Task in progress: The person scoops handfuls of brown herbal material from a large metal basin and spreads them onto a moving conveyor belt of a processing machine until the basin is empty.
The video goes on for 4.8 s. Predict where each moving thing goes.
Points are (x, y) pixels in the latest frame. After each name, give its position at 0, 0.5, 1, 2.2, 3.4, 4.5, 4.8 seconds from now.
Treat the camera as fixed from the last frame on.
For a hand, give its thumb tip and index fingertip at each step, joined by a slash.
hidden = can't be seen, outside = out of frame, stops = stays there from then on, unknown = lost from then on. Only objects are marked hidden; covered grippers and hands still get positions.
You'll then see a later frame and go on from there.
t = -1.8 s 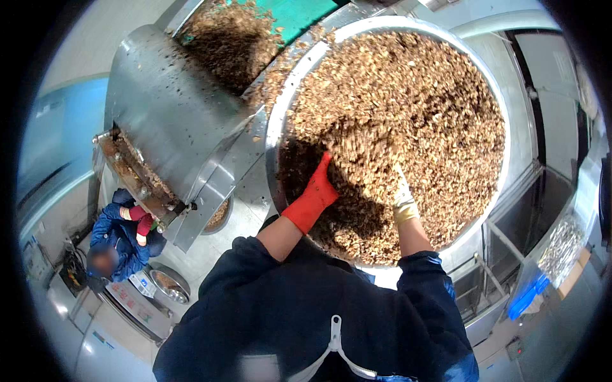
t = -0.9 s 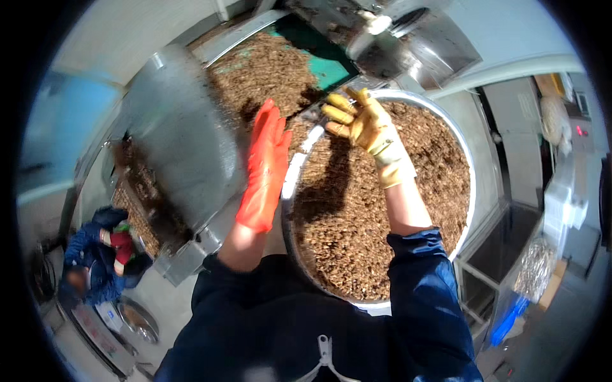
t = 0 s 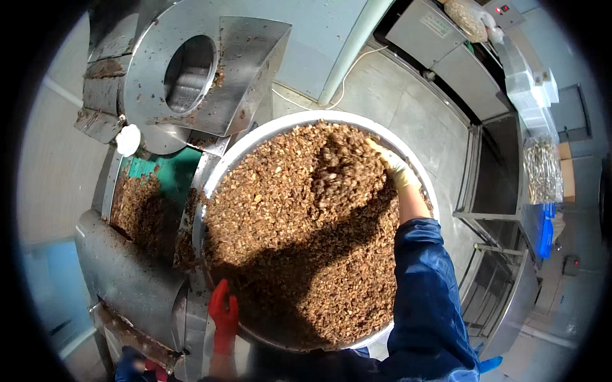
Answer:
handful of brown herbal material: hidden hidden hidden hidden hidden (299, 266) (264, 263)
left hand: (230, 298)/(224, 283) (224, 295)/(220, 281) (226, 294)/(220, 280) (225, 288)/(220, 274) (232, 287)/(227, 274) (252, 281)/(272, 266) (227, 274)/(246, 255)
right hand: (372, 148)/(362, 143) (387, 181)/(371, 176) (358, 195)/(347, 192) (331, 245)/(317, 231) (364, 310)/(375, 305) (350, 240)/(340, 245) (313, 232)/(304, 232)

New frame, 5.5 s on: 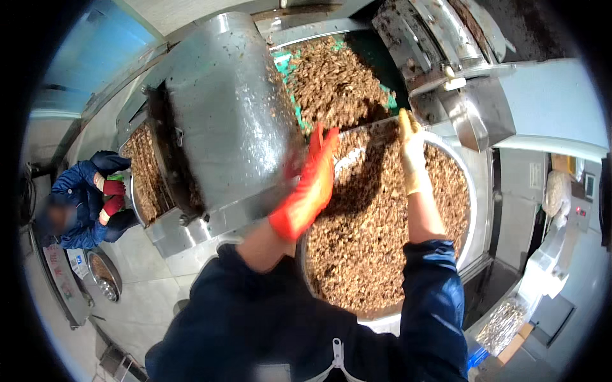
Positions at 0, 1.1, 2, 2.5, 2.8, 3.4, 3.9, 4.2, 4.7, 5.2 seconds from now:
handful of brown herbal material: hidden hidden (370, 196) (372, 159) (349, 96) (322, 93) (322, 93) hidden hidden hidden
handful of brown herbal material: hidden hidden hidden hidden hidden (367, 227) (374, 179) (369, 111) (333, 91) (323, 90)
left hand: (331, 132)/(320, 126) (336, 199)/(336, 182) (325, 185)/(336, 185) (351, 153)/(374, 148) (332, 93)/(340, 101) (327, 209)/(330, 219) (344, 172)/(362, 171) (329, 91)/(345, 94) (334, 185)/(320, 171) (324, 206)/(317, 188)
right hand: (404, 113)/(406, 109) (363, 123)/(376, 105) (422, 180)/(417, 177) (407, 155)/(395, 139) (428, 100)/(408, 103) (410, 223)/(410, 220) (403, 186)/(391, 180) (419, 112)/(403, 112) (352, 130)/(360, 116) (338, 124)/(335, 106)

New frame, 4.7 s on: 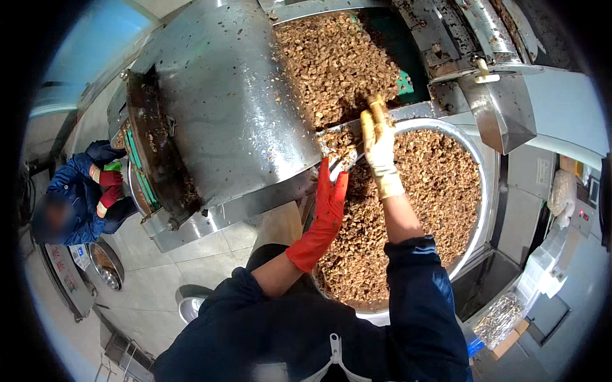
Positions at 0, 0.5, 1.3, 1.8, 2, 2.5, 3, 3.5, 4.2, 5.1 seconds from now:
handful of brown herbal material: (339, 72) (327, 70) (328, 81) (328, 81) (328, 81) hidden hidden hidden hidden hidden
handful of brown herbal material: hidden hidden (368, 263) (360, 230) (366, 198) (398, 113) (355, 71) (355, 71) hidden hidden
handful of brown herbal material: hidden hidden hidden hidden hidden hidden hidden (373, 173) (336, 67) (336, 67)
left hand: (341, 177)/(325, 160) (330, 200)/(322, 179) (325, 244)/(317, 234) (335, 213)/(349, 214) (336, 189)/(356, 191) (355, 89)/(388, 87) (329, 189)/(332, 185) (334, 172)/(346, 168) (335, 86)/(342, 84) (354, 164)/(370, 158)
right hand: (362, 116)/(370, 100) (344, 107)/(340, 88) (426, 259)/(422, 258) (387, 234)/(380, 236) (393, 208)/(382, 202) (426, 107)/(404, 98) (454, 191)/(441, 184) (418, 168)/(412, 172) (460, 105)/(438, 100) (412, 156)/(409, 154)

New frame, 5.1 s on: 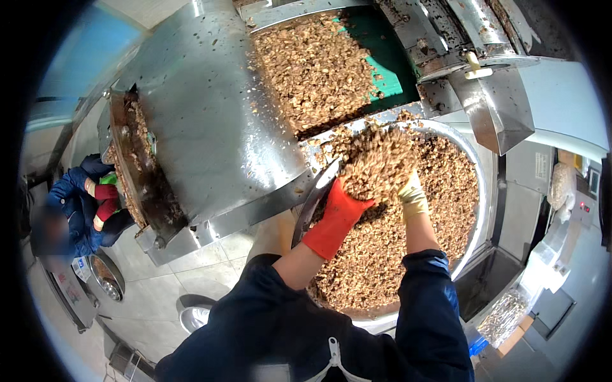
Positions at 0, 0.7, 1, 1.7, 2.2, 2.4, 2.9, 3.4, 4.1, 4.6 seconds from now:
handful of brown herbal material: (378, 164) (327, 77) (318, 68) (305, 80) (305, 80) (305, 80) (305, 80) (305, 80) hidden hidden
handful of brown herbal material: hidden hidden hidden hidden hidden (369, 249) (362, 194) (378, 119) (335, 102) (335, 102)
handful of brown herbal material: hidden hidden hidden hidden hidden hidden hidden hidden (366, 284) (348, 268)
left hand: (342, 171)/(359, 164) (286, 146)/(299, 125) (308, 194)/(318, 176) (328, 233)/(324, 217) (304, 234)/(301, 229) (305, 219)/(312, 219) (319, 193)/(341, 189) (331, 99)/(356, 93) (321, 258)/(316, 266) (315, 257)/(332, 263)
right hand: (404, 160)/(401, 157) (350, 125)/(371, 106) (314, 115)/(323, 88) (357, 172)/(370, 150) (442, 254)/(439, 253) (428, 247)/(424, 245) (391, 205)/(383, 200) (426, 119)/(404, 115) (413, 279)/(406, 285) (384, 258)/(376, 258)

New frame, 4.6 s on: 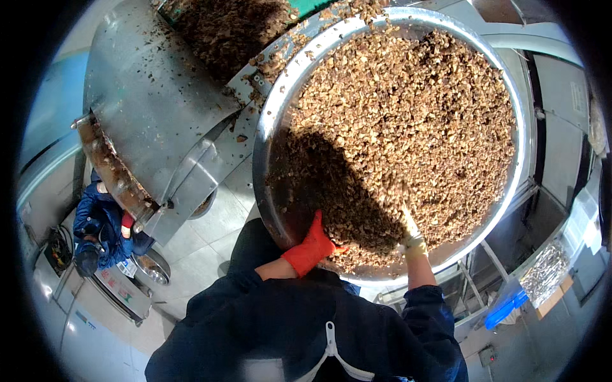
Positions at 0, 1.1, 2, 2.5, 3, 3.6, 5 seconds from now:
handful of brown herbal material: (363, 218) (247, 1) outside (257, 6) (257, 6) (257, 6) hidden
left hand: (318, 209)/(341, 214) (179, 21)/(213, 18) (264, 56)/(229, 17) (302, 108)/(315, 78) (290, 108)/(305, 76) (290, 107)/(303, 74) unknown
right hand: (408, 203)/(401, 203) outside (306, 37)/(325, 5) (482, 216)/(489, 212) (492, 189)/(496, 172) (447, 173)/(433, 146) (456, 75)/(438, 64)

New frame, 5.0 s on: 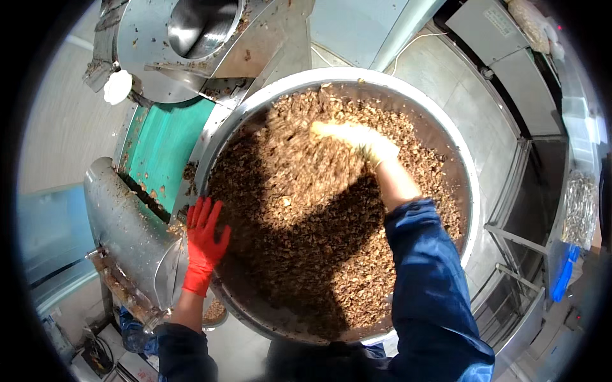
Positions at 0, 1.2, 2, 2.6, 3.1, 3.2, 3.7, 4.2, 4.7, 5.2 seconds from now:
handful of brown herbal material: hidden hidden (294, 201) (169, 160) (169, 160) (169, 160) (169, 160) hidden hidden hidden
handful of brown herbal material: hidden hidden hidden hidden (320, 245) (309, 235) (243, 183) (162, 157) (162, 157) hidden
handful of brown herbal material: hidden hidden hidden hidden hidden hidden hidden hidden (277, 186) (144, 167)
right hand: (324, 124)/(315, 123) (388, 196)/(380, 177) (318, 176)/(306, 178) (193, 142)/(224, 133) (346, 234)/(353, 231) (335, 220)/(335, 217) (248, 167)/(255, 168) (288, 127)/(311, 122) (321, 163)/(313, 164) (168, 116)/(191, 100)

